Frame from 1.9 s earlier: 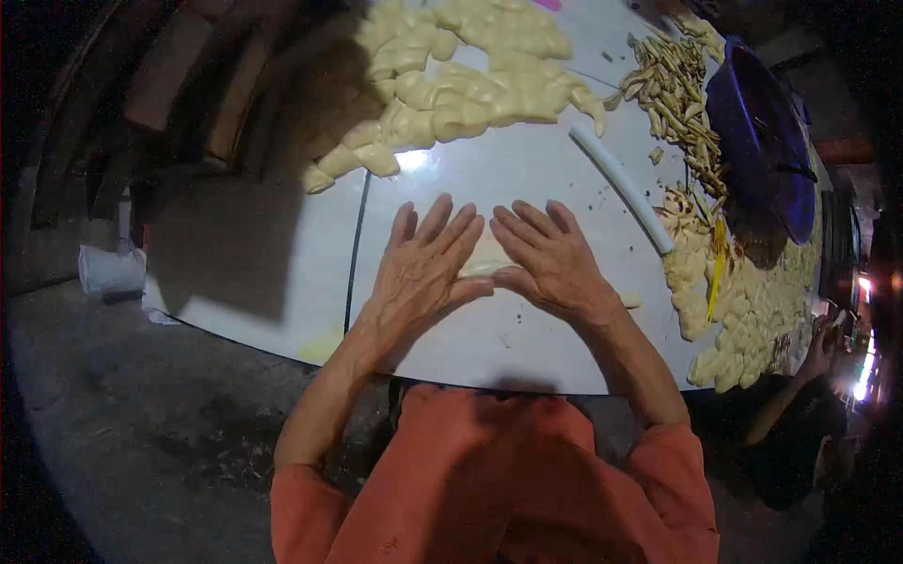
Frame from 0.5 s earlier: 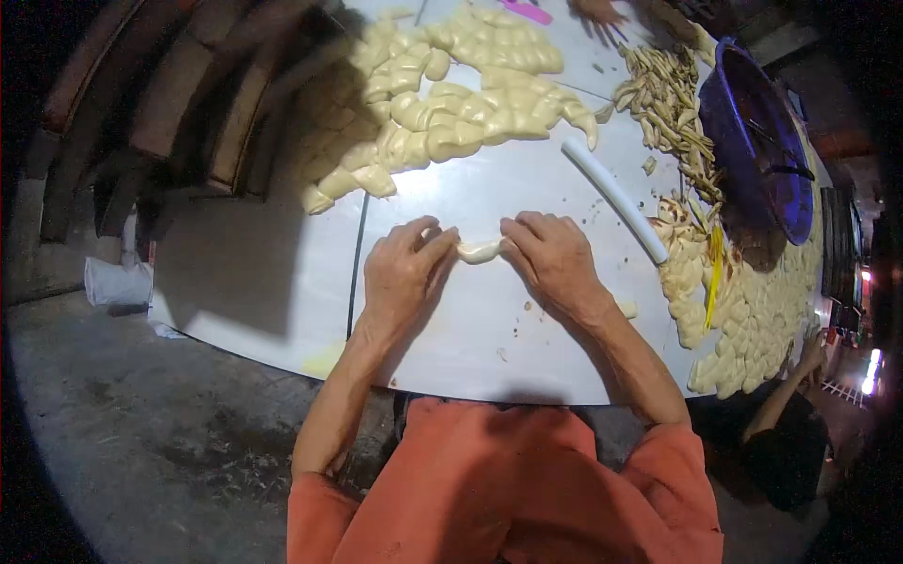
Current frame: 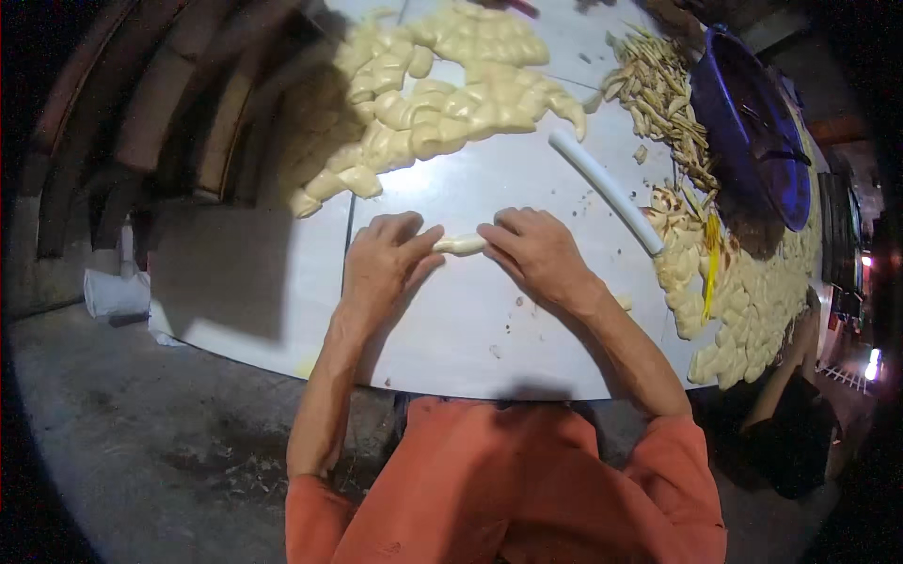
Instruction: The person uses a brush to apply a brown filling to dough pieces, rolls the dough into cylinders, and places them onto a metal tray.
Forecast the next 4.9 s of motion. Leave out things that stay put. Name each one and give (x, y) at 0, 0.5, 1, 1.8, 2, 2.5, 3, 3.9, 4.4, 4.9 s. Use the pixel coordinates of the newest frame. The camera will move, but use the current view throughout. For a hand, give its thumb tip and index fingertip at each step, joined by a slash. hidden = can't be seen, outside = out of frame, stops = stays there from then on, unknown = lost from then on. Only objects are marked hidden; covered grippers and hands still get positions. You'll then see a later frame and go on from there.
dough roll: (460, 245) (584, 259) (595, 290) (591, 294) (598, 293) (590, 302) (149, 167) (89, 106) (89, 98) hidden
dough roll: (624, 302) (624, 302) (624, 302) (619, 312) (625, 311) (594, 335) (31, 288) (75, 116) (79, 107) hidden
left hand: (435, 253)/(435, 230) (542, 268)/(545, 251) (566, 297)/(573, 274) (555, 304)/(574, 283) (560, 302)/(574, 279) (559, 301)/(553, 289) (124, 257)/(107, 225) (67, 139)/(71, 133) (69, 136)/(72, 125) (38, 289)/(38, 270)
right hand: (490, 248)/(484, 227) (612, 265)/(609, 251) (624, 291)/(621, 279) (612, 316)/(612, 282) (616, 308)/(620, 277) (602, 310)/(606, 283) (232, 136)/(197, 97) (105, 75)/(101, 80) (105, 60)/(103, 76) (252, 247)/(227, 226)

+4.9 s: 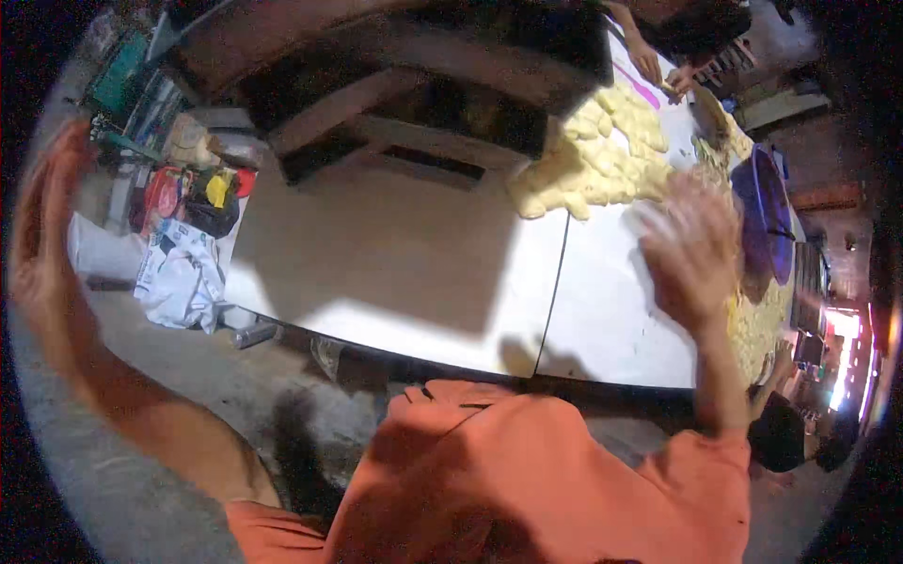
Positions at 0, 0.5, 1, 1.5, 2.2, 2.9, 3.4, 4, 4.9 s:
pale dough piece: hidden hidden hidden (544, 207) (519, 205) (558, 272) (613, 301) (617, 309) (621, 319)
left hand: (64, 158)/(71, 126) (308, 253)/(301, 217) (456, 288)/(447, 257) (534, 334)/(521, 308) (500, 213)/(486, 204) (509, 204)/(515, 194) (551, 235)/(545, 219) (590, 363)/(599, 325) (601, 372)/(608, 329)
right hand: (625, 242)/(621, 217) (520, 400)/(515, 354) (531, 342)/(557, 284) (572, 352)/(590, 303) (543, 233)/(525, 247) (557, 281)/(564, 283) (604, 299)/(598, 295) (594, 366)/(601, 311) (689, 257)/(700, 240)

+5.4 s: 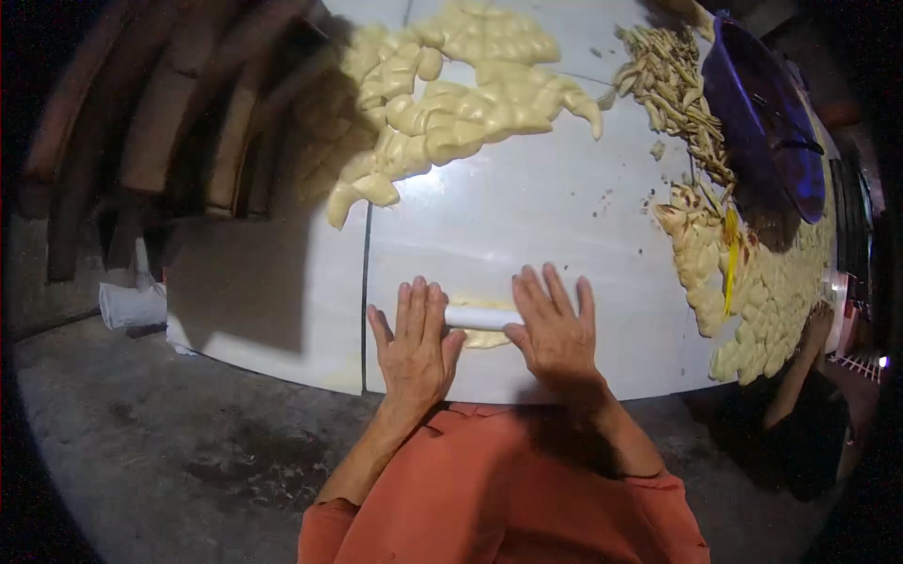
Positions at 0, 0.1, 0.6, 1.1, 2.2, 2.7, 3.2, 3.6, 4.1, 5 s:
pale dough piece: (483, 323) (483, 323) (483, 323) (483, 323) (483, 323) (475, 302) stops
pale dough piece: (340, 204) (340, 204) (340, 204) (340, 204) (340, 204) (340, 204) (352, 191) (339, 250) (339, 222) (586, 303)
white rolling pin: (487, 319) (486, 303) (489, 274) (501, 354) (519, 201) (566, 185) stops
left hand: (461, 328)/(435, 281) (455, 301)/(430, 256) (454, 253)/(445, 199) (476, 355)/(460, 311) (425, 231)/(409, 190) (470, 297)/(438, 247) (366, 195)/(349, 182) (338, 245)/(337, 241) (321, 230)/(321, 214) (573, 304)/(562, 282)
right hand: (507, 323)/(515, 277) (506, 289)/(518, 243) (522, 299)/(523, 259) (529, 357)/(517, 325) (536, 235)/(529, 201) (481, 284)/(481, 232) (374, 216)/(384, 220) (359, 205)/(360, 220) (341, 232)/(369, 220) (593, 304)/(598, 272)

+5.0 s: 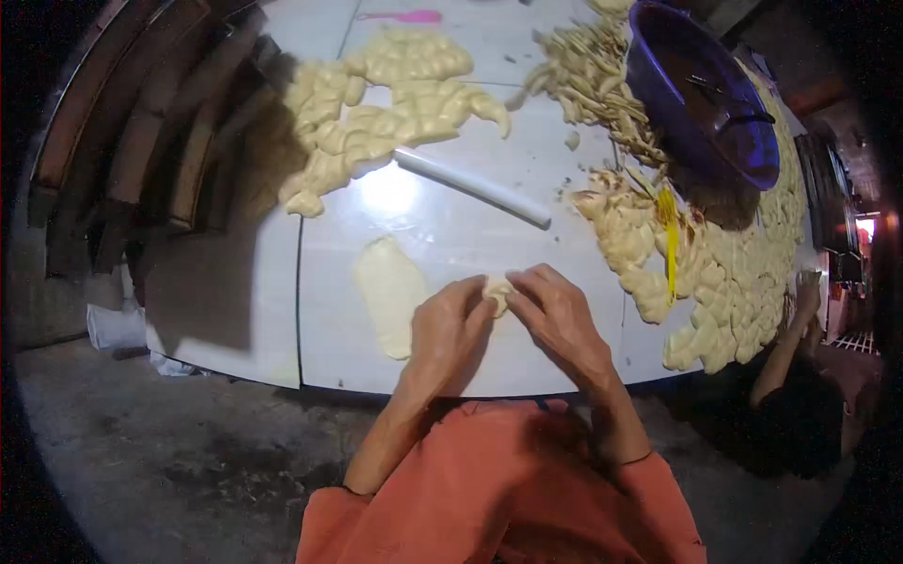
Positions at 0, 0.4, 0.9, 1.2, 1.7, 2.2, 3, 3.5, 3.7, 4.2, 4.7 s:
white rolling pin: (473, 186) (473, 186) (473, 186) (473, 186) (480, 186) (496, 298) (505, 291) (519, 344) (506, 311) (491, 217) (504, 161)
left hand: (490, 297)/(480, 279) (494, 344)/(474, 288) (503, 364)/(486, 308) (514, 345)/(487, 288) (509, 339)/(473, 285) (478, 306)/(452, 262) (491, 268)/(475, 212) (510, 366)/(488, 321) (497, 320)/(468, 275) (457, 155)/(439, 120) (493, 262)/(474, 218)
right hand: (513, 298)/(518, 267) (493, 358)/(497, 290) (513, 348)/(514, 290) (513, 339)/(507, 287) (495, 219)/(492, 180) (531, 297)/(524, 261) (530, 294)/(523, 249) (541, 348)/(527, 322) (528, 305)/(526, 262) (499, 177)/(500, 135) (502, 223)/(503, 175)

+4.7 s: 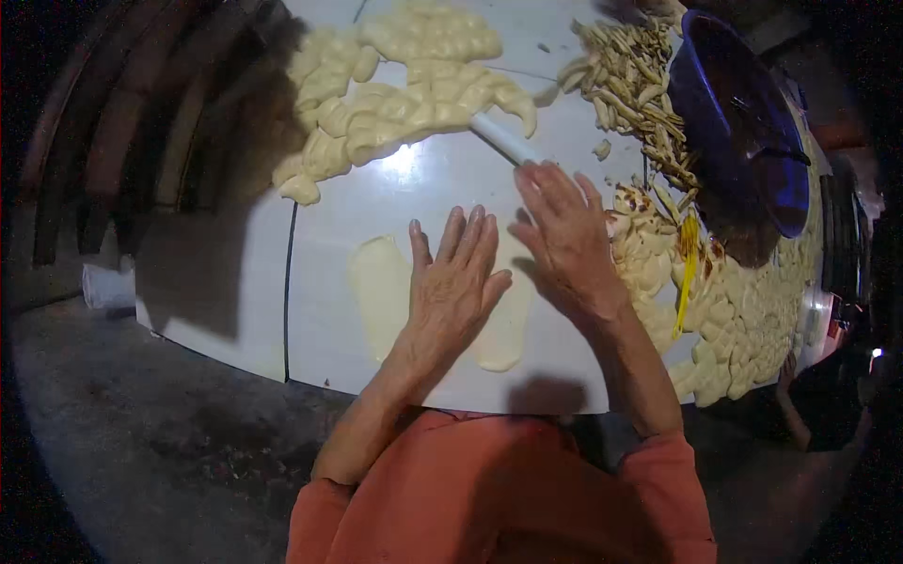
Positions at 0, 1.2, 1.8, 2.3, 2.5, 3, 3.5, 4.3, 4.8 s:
white rolling pin: (528, 161) (550, 177) stops
yellow spatula: (689, 268) (683, 252) (748, 158) (724, 165) (730, 170) (745, 169) (564, 307) (534, 322) (539, 315)
left hand: (501, 269)/(486, 219) (503, 388)/(494, 339) (495, 386)/(503, 355) (493, 385)/(494, 352) (493, 385)/(493, 350) (488, 380)/(473, 344) (498, 371)/(490, 355) (500, 370)/(498, 354) (500, 372)/(500, 353)
right hand: (516, 229)/(524, 176) (679, 280)/(686, 268) (767, 170)/(765, 163) (735, 171)/(729, 162) (740, 174)/(731, 172) (756, 176)/(745, 171) (593, 309)/(587, 293) (566, 341)/(561, 324) (570, 329)/(570, 309)

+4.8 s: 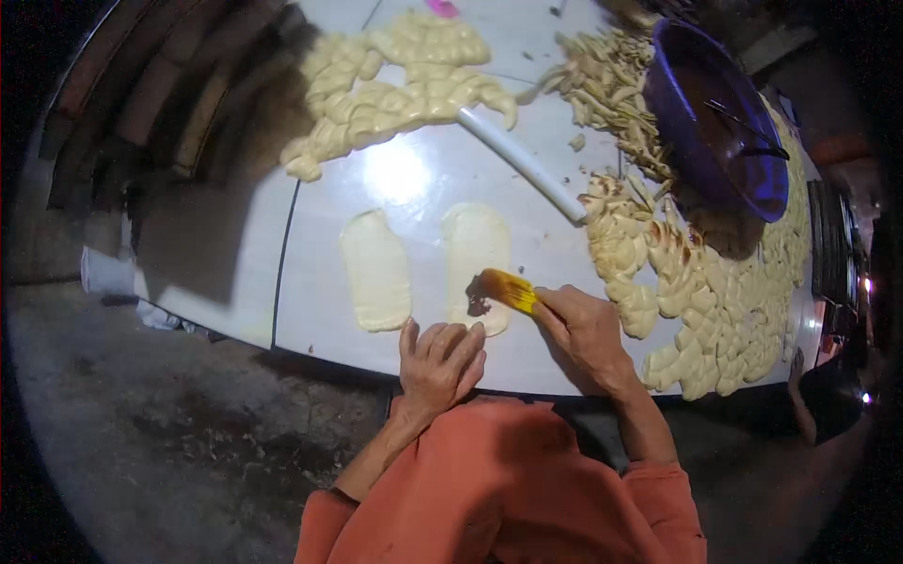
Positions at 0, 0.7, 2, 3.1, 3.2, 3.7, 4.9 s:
yellow spatula: (515, 292) (701, 161) (572, 226) (431, 294) (429, 284) (508, 233) hidden
left hand: (479, 354)/(478, 332) (477, 362)/(478, 343) (431, 354)/(427, 337) (421, 341)/(399, 294) (419, 345)/(401, 299) (395, 351)/(386, 318) (383, 351)/(373, 329)
right hand: (546, 306)/(546, 288) (710, 168)/(713, 161) (595, 228)/(588, 223) (454, 312)/(455, 295) (452, 305)/(453, 290) (535, 261)/(534, 250) (655, 200)/(667, 190)

